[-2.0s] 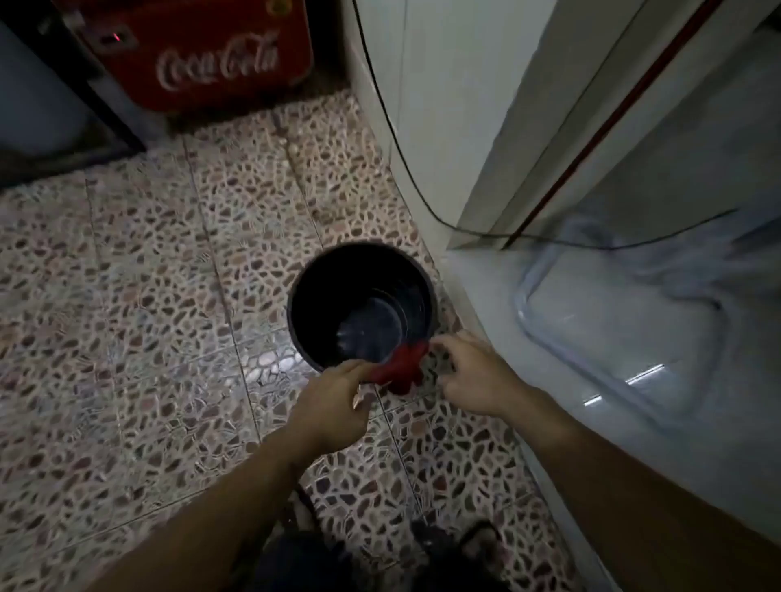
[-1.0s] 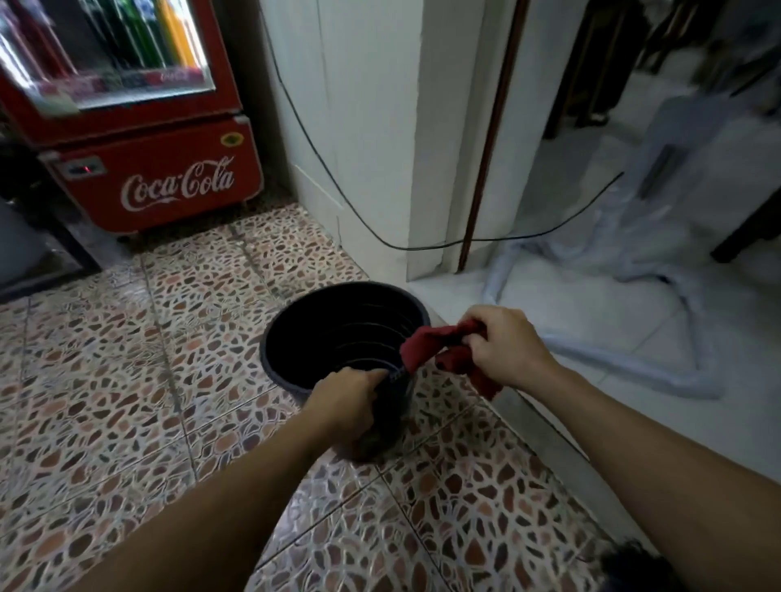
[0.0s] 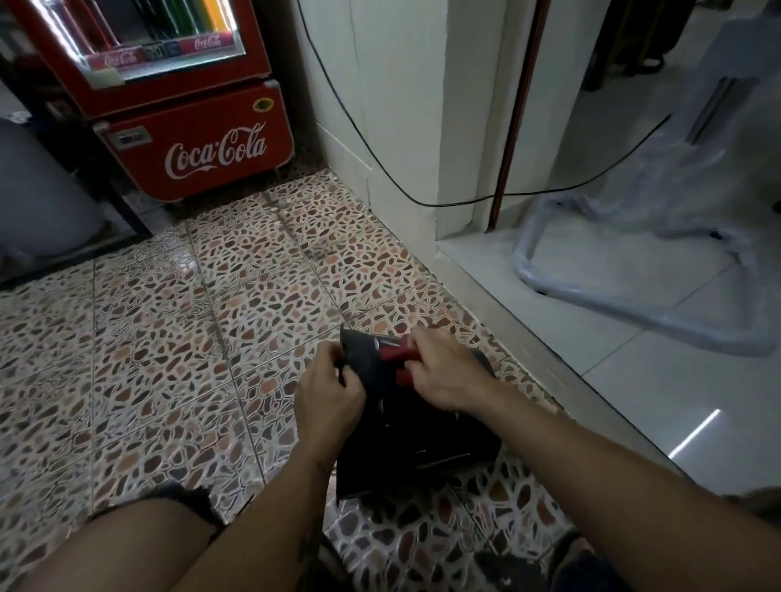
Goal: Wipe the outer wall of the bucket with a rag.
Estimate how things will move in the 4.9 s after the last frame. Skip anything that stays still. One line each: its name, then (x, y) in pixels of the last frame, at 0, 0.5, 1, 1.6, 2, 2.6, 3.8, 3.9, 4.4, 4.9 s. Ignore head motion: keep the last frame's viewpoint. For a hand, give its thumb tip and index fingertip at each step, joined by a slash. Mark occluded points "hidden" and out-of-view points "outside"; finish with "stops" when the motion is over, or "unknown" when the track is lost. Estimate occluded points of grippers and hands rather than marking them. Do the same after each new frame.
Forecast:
black plastic bucket: (409, 421) (407, 404) (405, 411) (419, 426) (414, 425) (423, 446) (431, 446) (431, 445) (429, 433) (421, 424)
red rag: (402, 356) (462, 354) (389, 344) (410, 369) (479, 374) (453, 395) (388, 371) (388, 375) (405, 357) (471, 382)
left hand: (346, 372)/(346, 355) (348, 361)/(345, 324) (341, 360)/(340, 330) (345, 358)/(337, 335) (371, 414)/(350, 368) (366, 387)/(362, 351) (356, 380)/(358, 353) (355, 375)/(358, 349) (357, 364)/(359, 340) (360, 350)/(356, 330)
right hand: (407, 364)/(409, 355) (458, 350)/(459, 342) (394, 365)/(381, 339) (402, 405)/(389, 362) (468, 402)/(466, 358) (450, 397)/(448, 374) (388, 392)/(376, 360) (394, 417)/(375, 377) (393, 365)/(396, 344) (460, 403)/(466, 365)

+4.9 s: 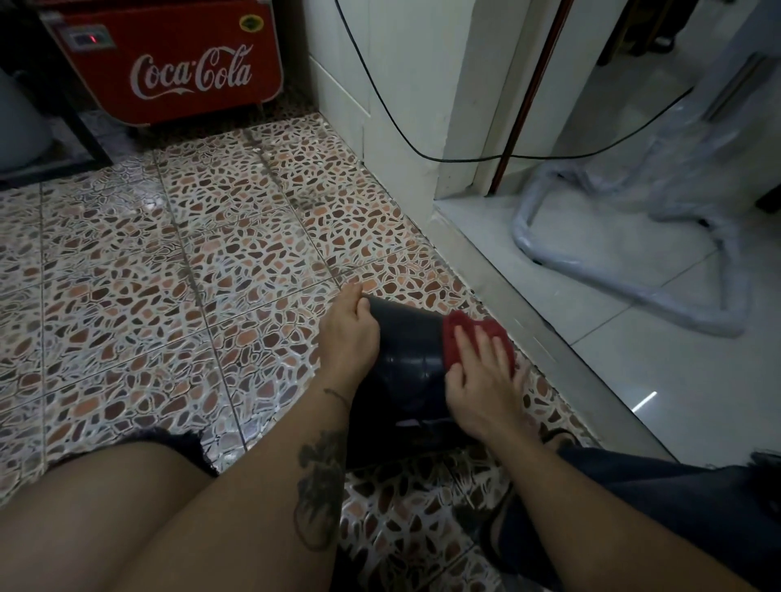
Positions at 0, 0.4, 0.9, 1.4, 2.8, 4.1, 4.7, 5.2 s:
black plastic bucket: (415, 381) (421, 389) (415, 381) (421, 376) (419, 383) (432, 399) (426, 397) (424, 391)
red rag: (472, 341) (418, 334) (467, 355) (481, 317) (423, 331) (431, 336) (438, 326) (437, 332)
left hand: (360, 299)/(355, 279) (358, 312)/(356, 287) (355, 299)/(359, 282) (355, 302)/(352, 278) (353, 304)/(360, 285) (367, 332)/(379, 310) (361, 330)/(360, 307) (358, 326)/(359, 305)
right hand: (458, 361)/(465, 324) (393, 363)/(404, 316) (417, 377)/(450, 338) (465, 308)/(479, 307) (419, 366)/(416, 322) (429, 367)/(414, 321) (434, 339)/(425, 310) (446, 354)/(426, 323)

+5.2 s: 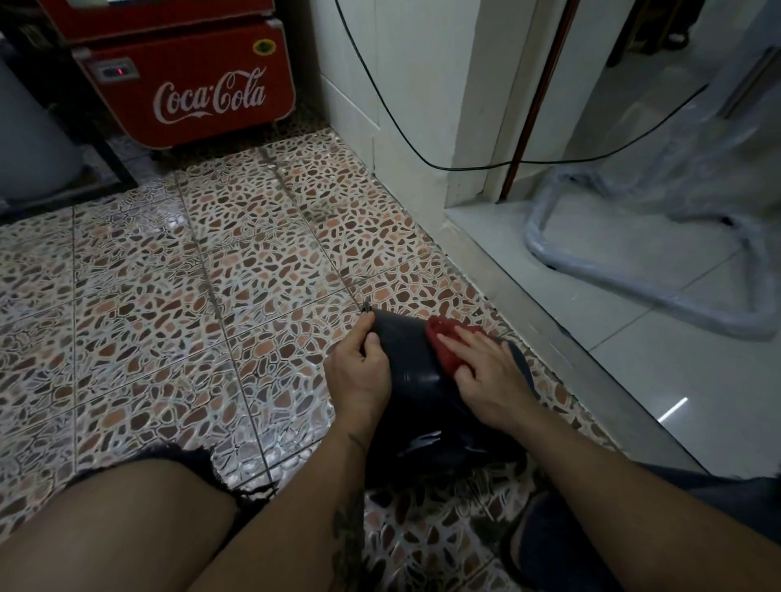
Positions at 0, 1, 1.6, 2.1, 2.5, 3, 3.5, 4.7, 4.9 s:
black plastic bucket: (437, 400) (441, 386) (435, 382) (434, 398) (426, 388) (428, 386) (428, 381) (435, 372) (435, 369)
red rag: (449, 341) (471, 356) (472, 332) (494, 353) (446, 344) (410, 345) (409, 330) (420, 317) (495, 318)
left hand: (370, 336)/(370, 315) (375, 308)/(372, 293) (378, 339)/(362, 304) (370, 341)/(367, 310) (363, 319)/(357, 296) (359, 312)/(360, 293) (358, 311)/(362, 293) (363, 301)/(364, 286) (364, 301)/(362, 285)
right hand: (458, 362)/(438, 331) (465, 395)/(459, 345) (460, 367)/(444, 320) (481, 376)/(484, 336) (452, 375)/(433, 341) (418, 396)/(394, 350) (401, 366)/(397, 319) (419, 337)/(418, 303) (488, 331)/(497, 308)

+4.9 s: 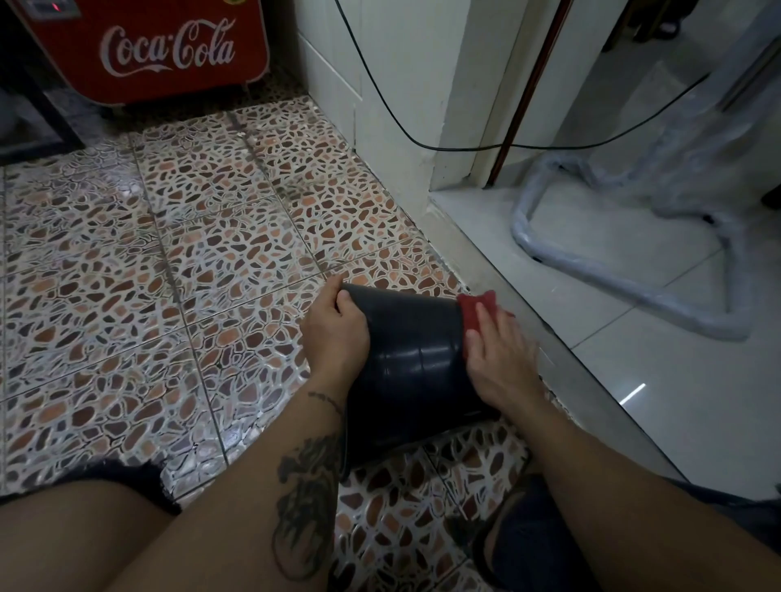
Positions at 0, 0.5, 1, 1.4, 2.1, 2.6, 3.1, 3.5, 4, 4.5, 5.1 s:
black plastic bucket: (415, 369) (415, 377) (418, 378) (421, 388) (424, 386) (427, 373) (412, 418) (406, 412) (402, 391) (405, 386) (404, 379)
red rag: (480, 314) (395, 319) (393, 330) (379, 304) (392, 321) (489, 330) (440, 357) (446, 332) (462, 332) (393, 339) (402, 336)
left hand: (338, 292)/(337, 273) (337, 297)/(339, 277) (344, 305)/(345, 285) (350, 304)/(351, 286) (352, 301)/(356, 283) (368, 348)/(360, 304) (336, 338)/(330, 317) (327, 338)/(324, 311) (336, 313)/(330, 291) (333, 323)/(319, 290) (331, 308)/(319, 280)
right hand: (472, 328)/(482, 303) (376, 339)/(374, 299) (394, 365)/(364, 322) (382, 330)/(370, 294) (390, 367)/(367, 318) (472, 350)/(477, 310) (424, 387)/(435, 336) (408, 344)/(409, 313) (453, 358)/(453, 315) (391, 393)/(378, 329) (394, 382)/(376, 321)

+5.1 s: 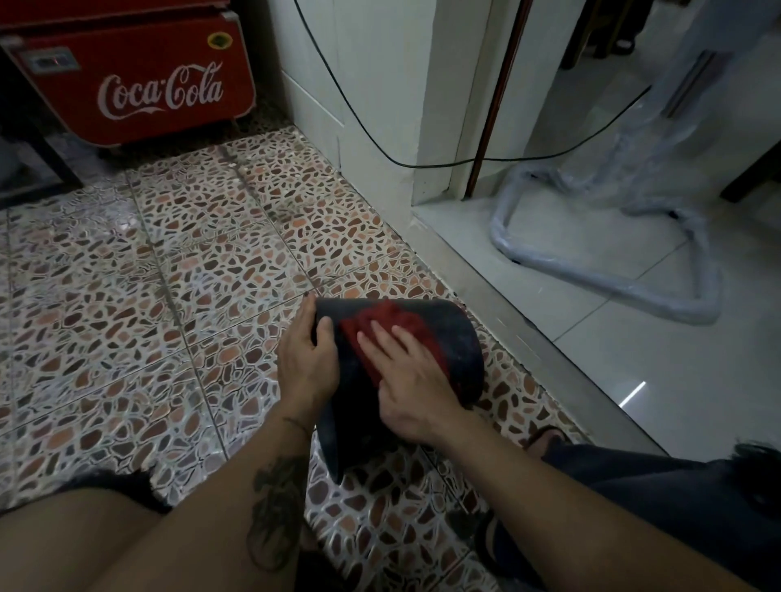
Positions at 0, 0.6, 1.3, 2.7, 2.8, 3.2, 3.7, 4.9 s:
black plastic bucket: (395, 376) (393, 367) (417, 404) (399, 395) (400, 395) (401, 396) (399, 392) (406, 384)
red rag: (390, 336) (385, 315) (447, 339) (393, 344) (376, 352) (413, 343) (399, 337) (399, 336)
left hand: (324, 314)/(311, 290) (322, 299)/(311, 284) (355, 342)/(347, 315) (323, 323)/(320, 304) (321, 322)/(319, 302) (323, 323)/(322, 303) (321, 320)/(319, 301) (325, 316)/(315, 297)
right hand: (386, 379)/(367, 324) (385, 331)/(377, 298) (431, 352)/(432, 323) (370, 363)/(371, 322) (355, 387)/(352, 338) (383, 349)/(392, 321) (371, 343)/(379, 312) (381, 367)/(377, 325)

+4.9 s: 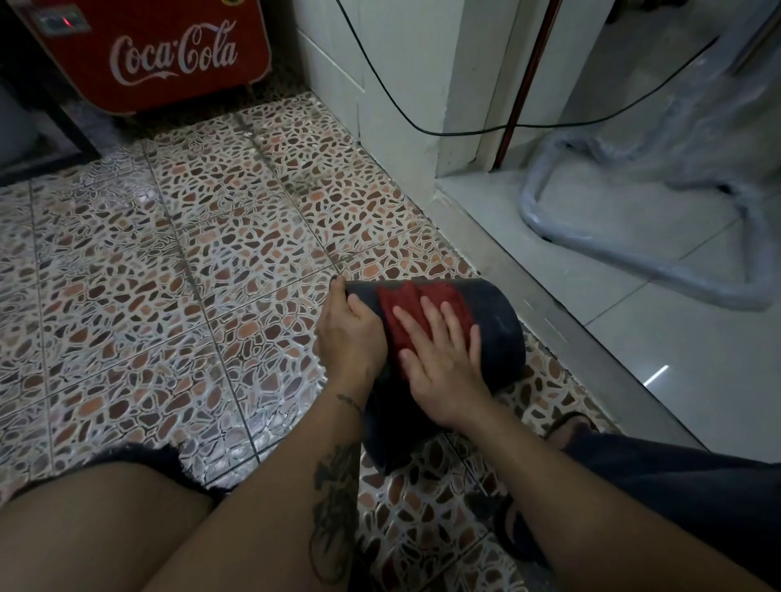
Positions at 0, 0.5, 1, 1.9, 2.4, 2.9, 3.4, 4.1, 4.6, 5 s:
black plastic bucket: (430, 366) (429, 378) (414, 429) (413, 403) (417, 399) (422, 405) (429, 409) (419, 397) (423, 397) (434, 410)
red rag: (423, 317) (486, 322) (448, 360) (453, 327) (432, 349) (474, 337) (435, 327) (471, 329) (416, 345) (481, 330)
left hand: (346, 295)/(335, 275) (385, 345)/(363, 300) (341, 337)/(346, 324) (343, 318)/(340, 293) (339, 311)/(340, 291) (342, 324)/(339, 301) (346, 320)/(341, 300) (337, 313)/(333, 292) (336, 310)/(327, 294) (349, 327)/(341, 304)
right hand: (404, 349)/(400, 305) (457, 328)/(466, 295) (433, 376)/(431, 335) (450, 340)/(446, 314) (419, 393)/(411, 339) (430, 345)/(431, 311) (409, 342)/(404, 309) (467, 341)/(467, 311) (385, 382)/(382, 330) (475, 353)/(466, 327)

